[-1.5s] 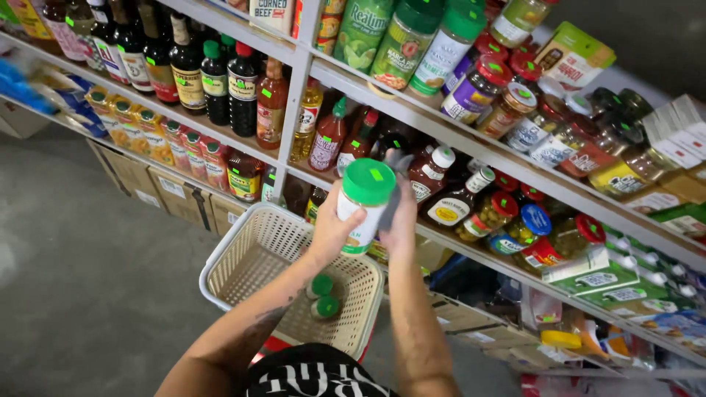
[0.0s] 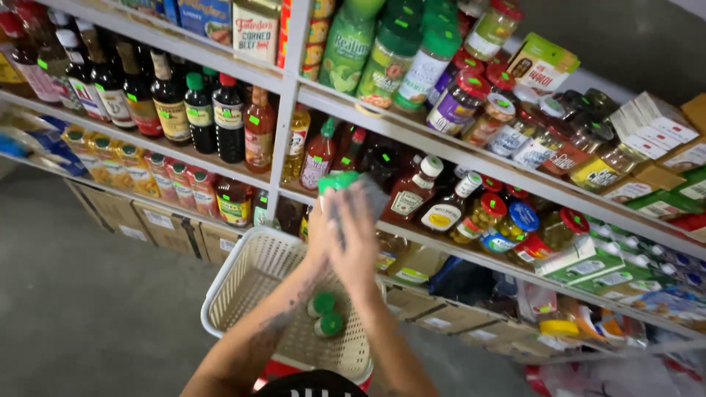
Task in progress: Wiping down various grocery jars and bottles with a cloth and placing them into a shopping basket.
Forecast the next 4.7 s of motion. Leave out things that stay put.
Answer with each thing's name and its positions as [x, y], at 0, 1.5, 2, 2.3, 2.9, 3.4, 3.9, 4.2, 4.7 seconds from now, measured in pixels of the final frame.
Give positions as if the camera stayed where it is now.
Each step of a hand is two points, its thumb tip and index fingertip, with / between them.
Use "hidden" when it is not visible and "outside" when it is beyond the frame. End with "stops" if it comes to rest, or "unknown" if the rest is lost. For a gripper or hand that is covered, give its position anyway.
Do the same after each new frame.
parmesan shaker with green lid: [340, 196] [363, 178] [363, 185] [370, 195] [379, 194] [373, 197] [348, 182] [372, 208] [366, 197]
gray cloth: [367, 198] [388, 210] [377, 209] [388, 228] [405, 183] [397, 189] [405, 200] [395, 189] [391, 185]
left hand: [329, 196]/[341, 196] [373, 182]/[354, 166] [356, 170]/[365, 164] [351, 166]/[365, 158] [399, 220]/[374, 171] [367, 176]/[372, 164] [318, 154]/[347, 159] [366, 194]/[368, 177] [364, 177]/[363, 165]
right hand: [333, 221]/[338, 193] [382, 203]/[394, 189] [371, 208]/[389, 185] [395, 204]/[381, 191] [400, 164]/[389, 156] [407, 176]/[406, 157] [415, 197]/[427, 185] [401, 171]/[397, 159] [404, 173]/[393, 164]

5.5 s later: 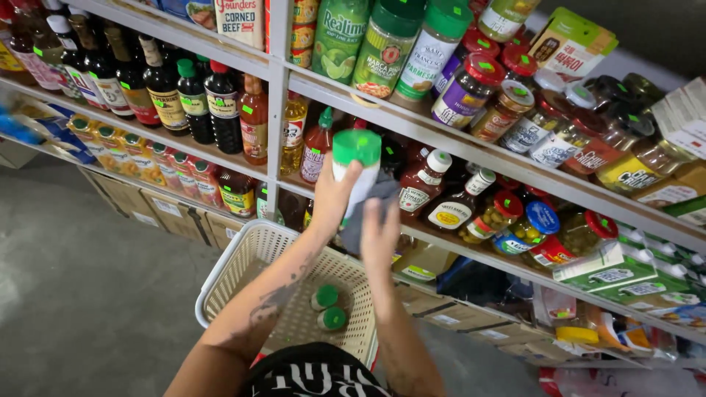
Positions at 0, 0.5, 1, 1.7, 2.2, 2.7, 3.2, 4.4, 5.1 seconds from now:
parmesan shaker with green lid: [357, 176] [346, 186] [346, 179] [348, 191] [354, 190] [348, 193] [350, 218] [358, 205] [363, 185]
gray cloth: [370, 210] [357, 208] [389, 212] [377, 230] [383, 214] [378, 205] [375, 217] [385, 197] [384, 223]
left hand: [358, 163]/[351, 154] [335, 172]/[344, 165] [308, 172]/[339, 156] [321, 161]/[346, 158] [328, 169]/[356, 164] [315, 162]/[359, 179] [369, 243]/[353, 186] [356, 188]/[359, 173] [350, 164]/[345, 140]
right hand: [373, 200]/[387, 184] [359, 196]/[377, 173] [399, 207]/[401, 185] [390, 207]/[373, 192] [392, 189]/[373, 186] [393, 192]/[394, 173] [369, 181]/[365, 185] [400, 159]/[392, 153] [391, 201]/[374, 186]

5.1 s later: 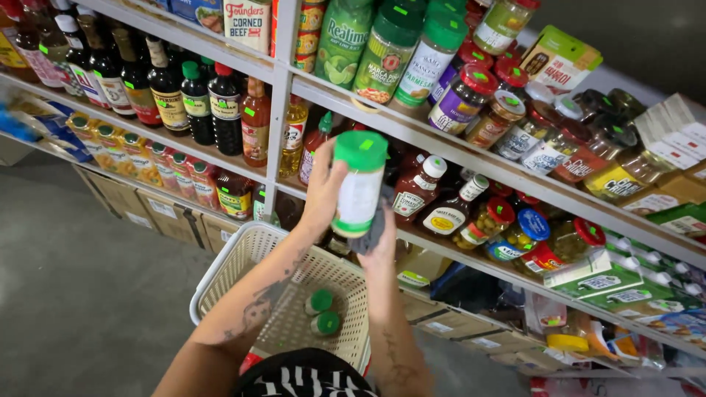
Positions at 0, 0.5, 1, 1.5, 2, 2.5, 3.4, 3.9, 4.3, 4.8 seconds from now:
parmesan shaker with green lid: [357, 184] [349, 191] [349, 187] [340, 177] [346, 183] [350, 212] [332, 183] [340, 194] [345, 203] [349, 202]
gray cloth: [376, 224] [373, 216] [376, 197] [372, 215] [388, 211] [366, 186] [345, 208] [369, 202] [374, 197] [375, 217]
left hand: [345, 162]/[341, 141] [330, 173]/[352, 167] [330, 171]/[350, 165] [299, 160]/[353, 159] [350, 182]/[345, 163] [356, 234]/[349, 182] [313, 167]/[334, 177] [314, 164]/[342, 174] [338, 170]/[350, 170] [336, 175]/[343, 167]
right hand: [383, 203]/[368, 187] [384, 199]/[365, 189] [379, 181]/[374, 169] [388, 202]/[373, 177] [394, 212]/[393, 207] [358, 176]/[361, 168] [336, 212]/[360, 187] [370, 204]/[379, 191] [376, 190]/[376, 183] [379, 205]/[374, 200]

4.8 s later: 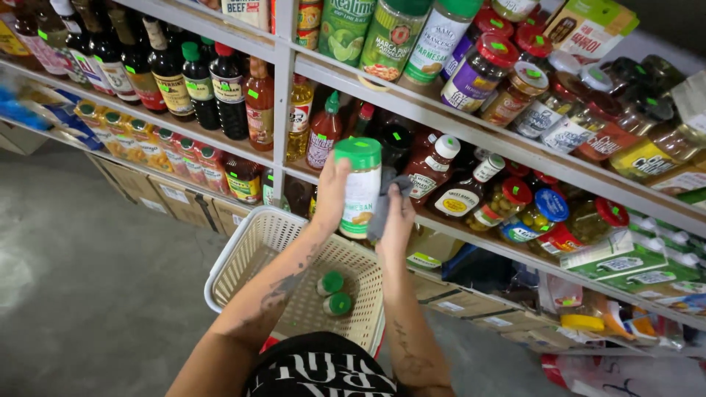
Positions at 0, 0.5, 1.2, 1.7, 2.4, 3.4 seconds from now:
parmesan shaker with green lid: [359, 187] [330, 174] [352, 203] [351, 174] [358, 182] [358, 193]
gray cloth: [386, 202] [371, 204] [365, 191] [363, 191] [385, 188] [382, 185]
left hand: [345, 159]/[352, 150] [293, 152]/[322, 149] [376, 220]/[361, 173] [345, 156]/[347, 150] [340, 154]/[358, 145] [341, 159]/[363, 165]
right hand: [390, 189]/[384, 184] [368, 206]/[371, 193] [359, 176]/[368, 157] [350, 202]/[372, 173] [397, 172]/[382, 162] [393, 169]/[378, 159]

